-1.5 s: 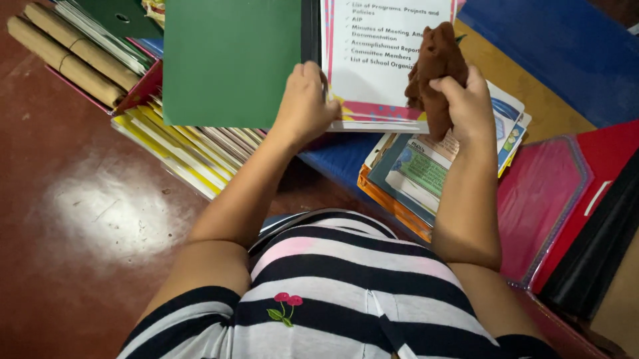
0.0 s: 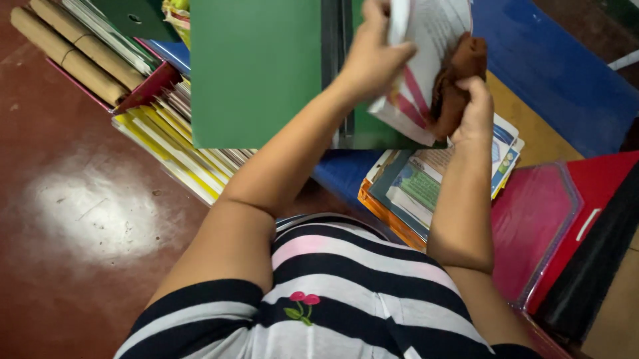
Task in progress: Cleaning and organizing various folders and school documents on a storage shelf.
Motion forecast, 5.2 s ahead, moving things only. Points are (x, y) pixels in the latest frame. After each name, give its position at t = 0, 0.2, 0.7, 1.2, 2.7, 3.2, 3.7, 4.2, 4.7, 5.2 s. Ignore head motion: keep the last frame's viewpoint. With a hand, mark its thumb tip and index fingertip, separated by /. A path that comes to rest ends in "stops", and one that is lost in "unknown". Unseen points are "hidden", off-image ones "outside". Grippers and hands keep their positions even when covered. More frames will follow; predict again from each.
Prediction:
brown cleaning cloth: (457, 82) (466, 79) (467, 77) (432, 87) (454, 135) (397, 132) (424, 105) (468, 84) (437, 69) outside
stack of white papers with pink-bordered cover: (424, 65) (432, 60) (407, 54) (384, 43) (400, 49) (389, 47) (384, 44) (385, 37) (382, 22) (377, 5)
green folder with black spine: (310, 65) (311, 64) (295, 65) (278, 45) stops
left hand: (405, 49)/(388, 9) (418, 40)/outside (363, 26)/(343, 2) (338, 22)/(338, 23) (357, 65)/(360, 44) (359, 99)/(377, 75) (360, 92)/(375, 71) (336, 36)/(319, 6) (337, 72)/(332, 56) (308, 9)/outside
right hand: (467, 84)/(455, 72) (476, 82)/(465, 71) (479, 80)/(467, 66) (421, 107)/(453, 69) (460, 155)/(450, 142) (412, 145)/(398, 139) (432, 138)/(435, 109) (476, 102)/(477, 88) (446, 83)/(444, 52) outside

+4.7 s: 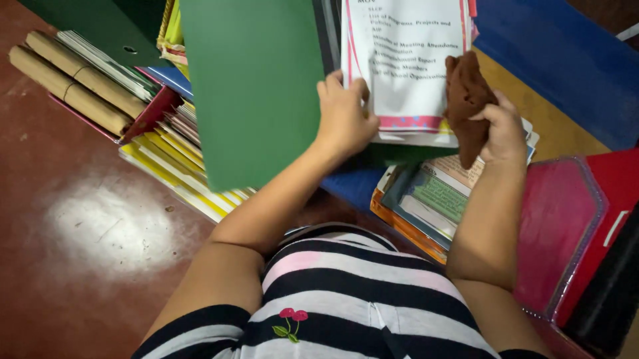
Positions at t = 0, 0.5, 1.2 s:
brown cleaning cloth: (468, 103) (461, 17) hidden
stack of white papers with pink-bordered cover: (407, 60) (402, 46) (402, 46)
left hand: (368, 114)/(363, 99) (335, 55)/(326, 30) (328, 63)/(321, 25)
right hand: (480, 117)/(473, 86) (462, 18)/outside unknown

